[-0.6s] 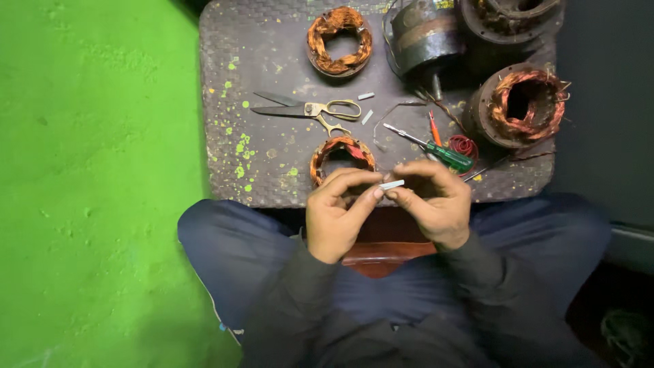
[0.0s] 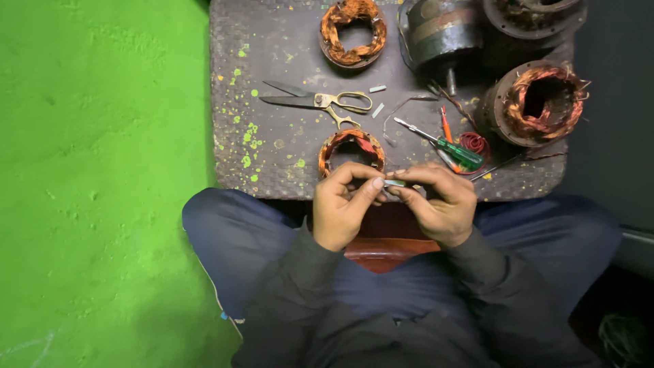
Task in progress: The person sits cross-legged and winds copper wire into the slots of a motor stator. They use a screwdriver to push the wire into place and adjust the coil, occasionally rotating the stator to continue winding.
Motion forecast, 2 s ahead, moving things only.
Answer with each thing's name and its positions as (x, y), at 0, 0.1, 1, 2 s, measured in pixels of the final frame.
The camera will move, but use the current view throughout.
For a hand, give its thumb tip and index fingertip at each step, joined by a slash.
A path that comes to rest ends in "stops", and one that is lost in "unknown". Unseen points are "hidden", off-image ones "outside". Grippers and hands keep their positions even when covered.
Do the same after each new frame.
small white folded insulation paper strip: (394, 183) (392, 182) (387, 193) (387, 208)
left hand: (378, 181)/(381, 177) (375, 180)/(379, 178) (379, 184)/(380, 184) (382, 210)/(380, 192)
right hand: (397, 186)/(403, 173) (397, 184)/(400, 172) (395, 202)/(397, 196) (399, 216)/(399, 202)

